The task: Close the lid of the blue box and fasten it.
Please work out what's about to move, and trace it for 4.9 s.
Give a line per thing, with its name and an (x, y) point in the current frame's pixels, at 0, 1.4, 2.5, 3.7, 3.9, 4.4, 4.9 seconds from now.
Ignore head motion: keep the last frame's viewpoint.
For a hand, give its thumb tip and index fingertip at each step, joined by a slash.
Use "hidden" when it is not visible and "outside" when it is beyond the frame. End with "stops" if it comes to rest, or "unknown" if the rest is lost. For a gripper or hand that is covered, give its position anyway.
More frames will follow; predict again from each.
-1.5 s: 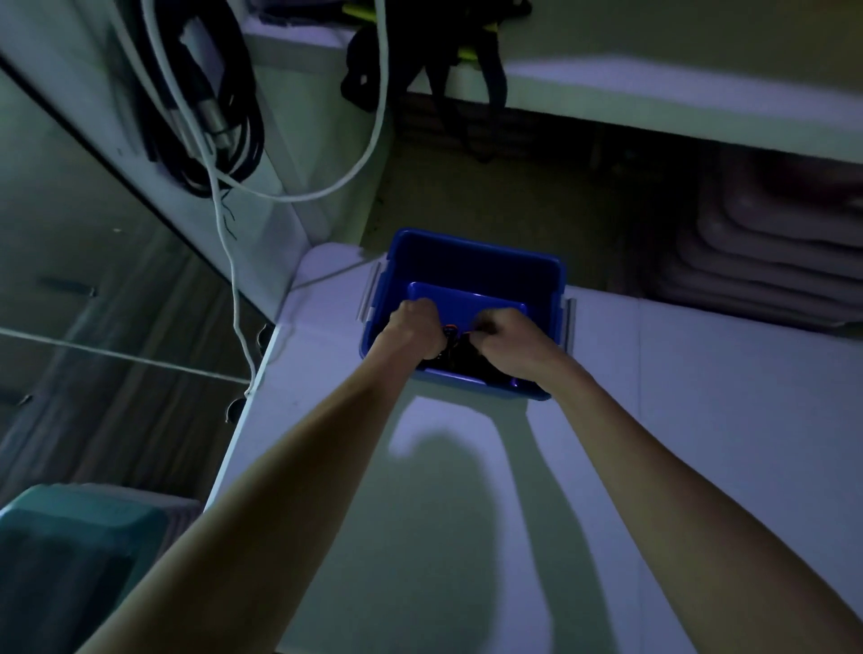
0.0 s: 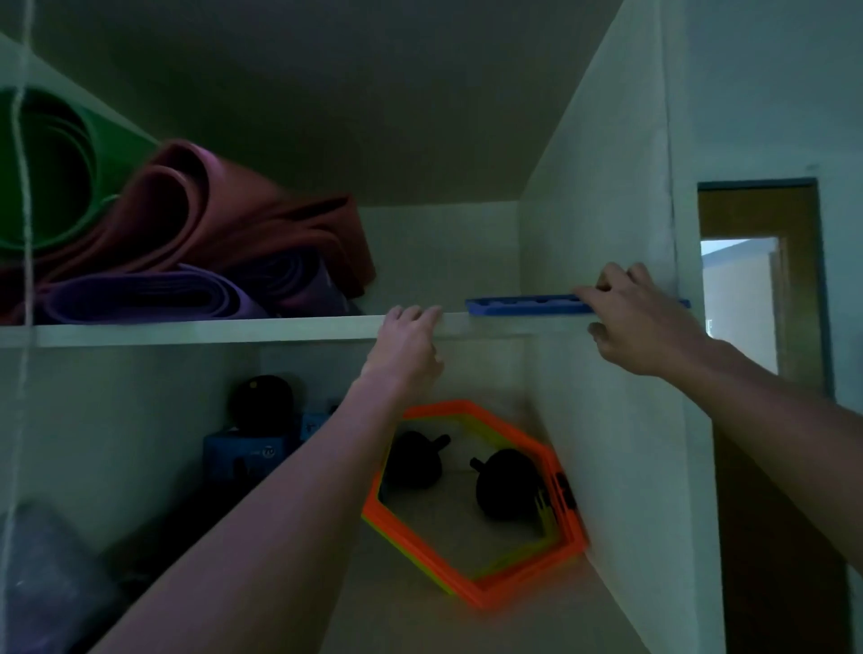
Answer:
blue lid with black handle: (573, 306) outside outside outside outside outside outside
left hand: (428, 351)/(435, 300) outside outside outside outside outside outside
right hand: (589, 324)/(576, 289) outside outside outside outside outside outside

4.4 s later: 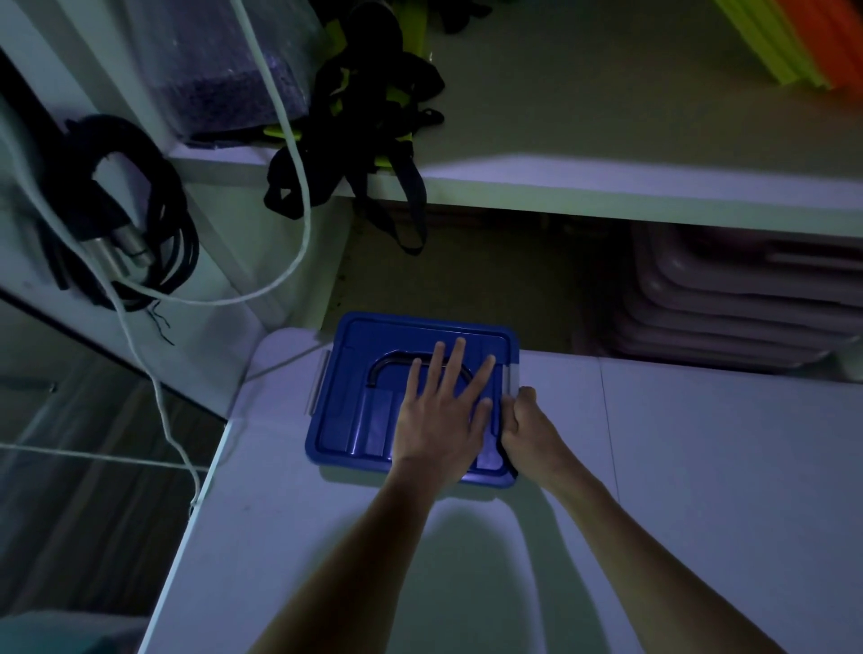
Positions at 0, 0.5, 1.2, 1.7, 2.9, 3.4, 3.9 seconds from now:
blue plastic box: (414, 410) (481, 443) (484, 447) (484, 447) (499, 470) (655, 427) (674, 408)
blue lid with black handle: (414, 396) (480, 433) (483, 436) (483, 437) (498, 436) (650, 396) (666, 380)
left hand: (488, 396)/(486, 351) (383, 395)/(363, 363) (361, 441)/(380, 448) (376, 431)/(389, 444) (401, 434)/(406, 447) (543, 395)/(563, 396) (568, 384)/(578, 388)
right hand: (503, 398)/(506, 412) (576, 415)/(588, 418) (412, 452)/(410, 400) (412, 452)/(408, 400) (601, 453)/(586, 440) (758, 433)/(736, 421) (747, 408)/(752, 381)

